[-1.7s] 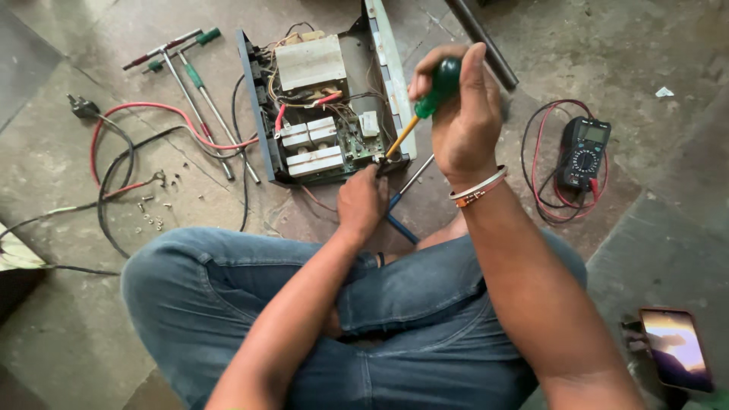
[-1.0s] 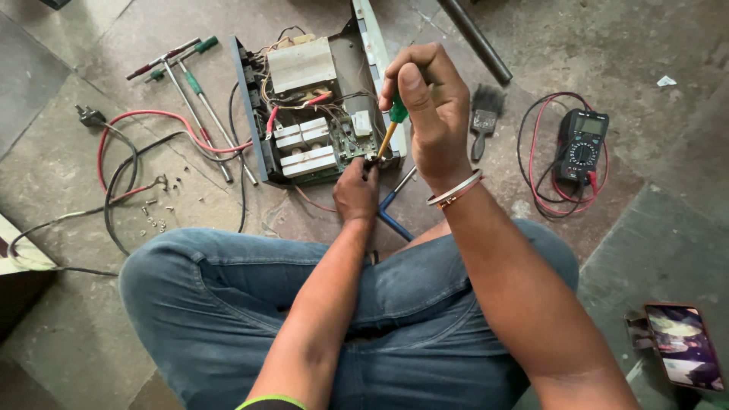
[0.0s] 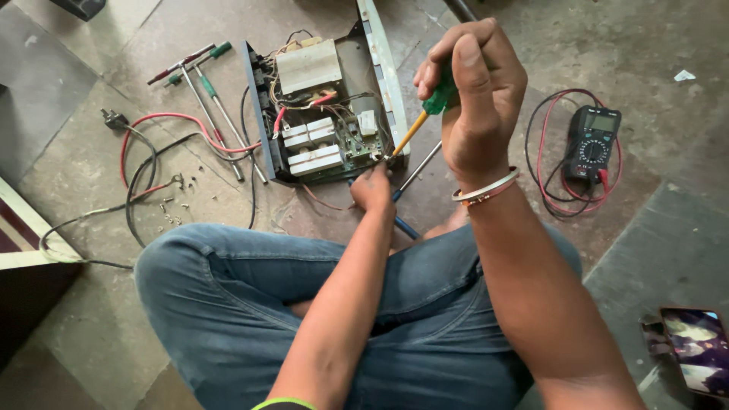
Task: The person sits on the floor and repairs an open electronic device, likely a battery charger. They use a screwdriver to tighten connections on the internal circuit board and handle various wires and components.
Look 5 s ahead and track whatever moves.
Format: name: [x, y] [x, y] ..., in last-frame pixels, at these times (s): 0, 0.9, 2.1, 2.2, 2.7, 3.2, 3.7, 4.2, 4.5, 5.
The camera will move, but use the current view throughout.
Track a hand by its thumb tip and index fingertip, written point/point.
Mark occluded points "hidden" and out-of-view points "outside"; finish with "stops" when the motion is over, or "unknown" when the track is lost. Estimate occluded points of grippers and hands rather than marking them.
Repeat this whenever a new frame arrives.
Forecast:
green-handled screwdriver with yellow shaft: [425, 114] [439, 107] [451, 107] [446, 106] [436, 104] [413, 69] [301, 17] outside outside [309, 23]
left hand: [382, 162]/[384, 167] [387, 148]/[387, 160] [201, 168]/[196, 166] [202, 165]/[200, 162] [198, 164]/[195, 161] [190, 91]/[190, 80] [332, 81]/[339, 59] [334, 75]/[341, 64] [334, 74]/[339, 66] [341, 86]/[346, 67]
right hand: [469, 44]/[442, 66] [501, 28]/[471, 64] [520, 64]/[495, 84] [517, 59]/[490, 81] [511, 45]/[483, 73] outside/[491, 43] outside/[327, 6] outside/[308, 11] outside/[313, 13] outside/[318, 8]

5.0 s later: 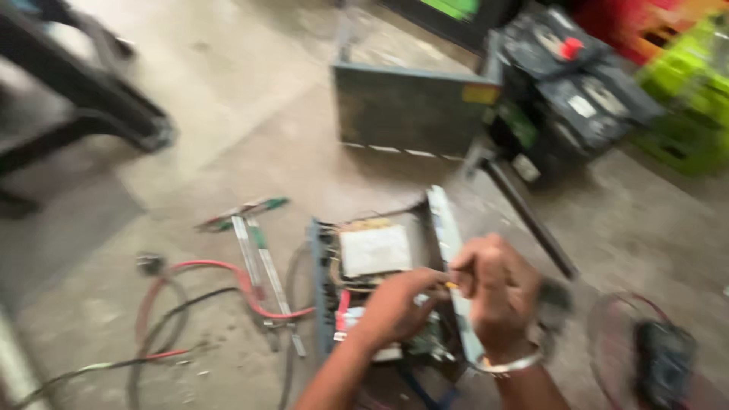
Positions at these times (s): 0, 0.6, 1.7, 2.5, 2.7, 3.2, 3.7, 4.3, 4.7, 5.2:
green-handled screwdriver with yellow shaft: [458, 284] [462, 277] [461, 269] [461, 268] [453, 267] [446, 267] [446, 269] [457, 271] [468, 278] [487, 279]
left hand: [444, 299]/[450, 281] [457, 287]/[454, 280] [461, 279]/[460, 265] [454, 282]/[452, 280] [453, 278]/[445, 271] [456, 277]/[446, 273] [450, 281]/[435, 284] [426, 287]/[424, 283] [431, 282]/[424, 271] [427, 274]/[422, 274]
right hand: [492, 249]/[461, 264] [489, 241]/[474, 258] [489, 240]/[462, 236] [511, 225]/[470, 234] [476, 241]/[469, 228] [477, 235]/[457, 230] [481, 235]/[453, 223] [503, 250]/[474, 231] [535, 240]/[483, 236] [564, 233]/[498, 244]

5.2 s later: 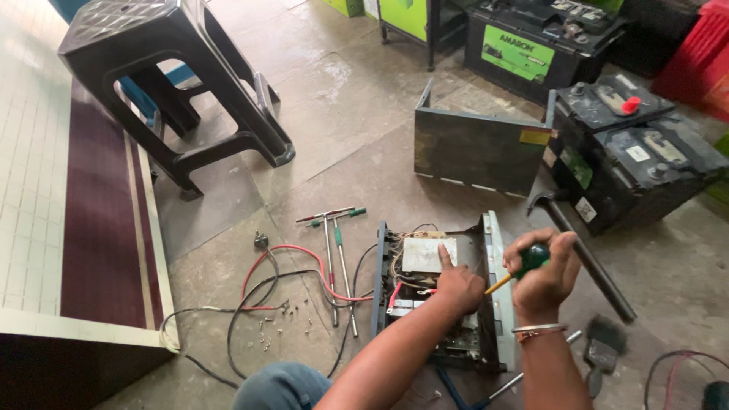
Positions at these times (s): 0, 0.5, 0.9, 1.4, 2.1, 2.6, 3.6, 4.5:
green-handled screwdriver with yellow shaft: [511, 276] [519, 276] [520, 274] [522, 278] [522, 278] [544, 281] [625, 290] [667, 278]
left hand: [473, 292]/[469, 293] [475, 288]/[468, 293] [472, 288]/[468, 292] [476, 291]/[469, 290] [480, 288]/[472, 291] [469, 284]/[463, 288] [460, 283]/[456, 280] [465, 276]/[456, 252]
right hand: [580, 239]/[527, 250] [586, 234]/[539, 248] [574, 234]/[538, 244] [572, 236]/[539, 239] [564, 253]/[527, 242] [623, 261]/[557, 245] outside/[655, 266] [685, 280]/[600, 262]

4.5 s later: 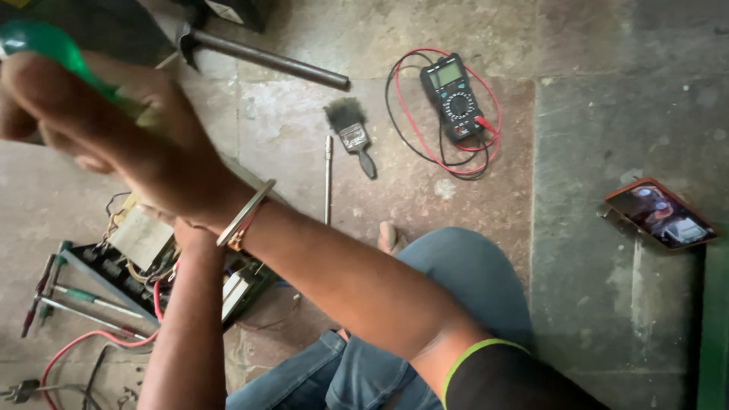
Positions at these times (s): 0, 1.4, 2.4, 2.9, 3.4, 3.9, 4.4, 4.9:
green-handled screwdriver with yellow shaft: [108, 100] [124, 99] [141, 103] [133, 129] [126, 149] [116, 154] [104, 161] [109, 160]
left hand: [208, 186]/[183, 173] [219, 185]/[186, 162] [219, 186]/[188, 160] [218, 174]/[186, 148] [227, 172]/[189, 146] [218, 172]/[195, 153] [205, 190]/[202, 189] [210, 189]/[206, 189]
right hand: [60, 107]/[46, 152] [77, 94]/[57, 120] [101, 94]/[65, 71] [82, 87]/[48, 108] [86, 60]/[52, 108] [86, 58]/[55, 101] [86, 53]/[53, 107] [79, 45]/[97, 111]

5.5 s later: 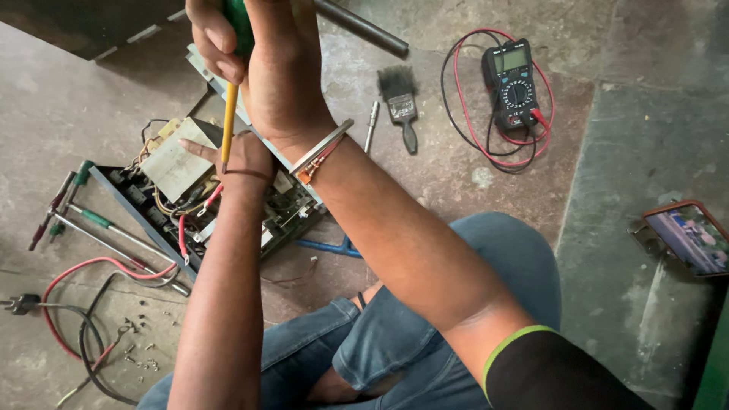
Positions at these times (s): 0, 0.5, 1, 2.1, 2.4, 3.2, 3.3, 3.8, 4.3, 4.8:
green-handled screwdriver with yellow shaft: [232, 81] [248, 74] [245, 79] [251, 74] [253, 75] [272, 53] [293, 40] [318, 23] [313, 24] [310, 30]
left hand: [255, 142]/[257, 149] [264, 142]/[262, 143] [267, 140]/[263, 137] [265, 144]/[265, 139] [266, 144]/[266, 143] [293, 191]/[282, 180] [296, 232]/[283, 220] [167, 308]/[171, 313] [160, 309]/[155, 308] [157, 298]/[153, 300]
right hand: outside/[231, 41] outside/[227, 30] outside/[243, 4] outside/[254, 1] outside outside outside/[328, 0] outside/[360, 8] outside outside/[350, 13]

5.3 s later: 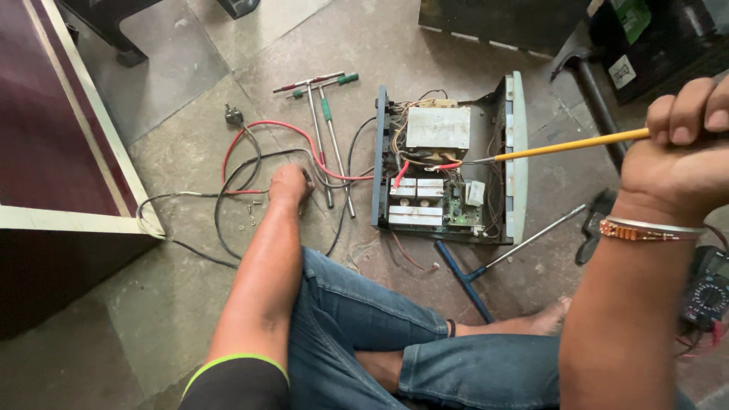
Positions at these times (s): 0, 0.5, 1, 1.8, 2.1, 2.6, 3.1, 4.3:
green-handled screwdriver with yellow shaft: [644, 133] [605, 126] [533, 112] [399, 113] [447, 144] [384, 103] [396, 96] [381, 108]
left hand: [309, 186]/[305, 181] [331, 154]/[327, 152] [350, 114]/[342, 126] [331, 99]/[333, 93] [317, 98]/[314, 82] [320, 104]/[322, 91] [318, 91]/[322, 80] [325, 94]/[331, 86]
right hand: outside/[710, 141] outside/[683, 110] [586, 105]/[585, 130] [423, 94]/[438, 126] [482, 108]/[492, 140] [401, 91]/[404, 126] [414, 92]/[407, 112] [381, 119]/[390, 127]

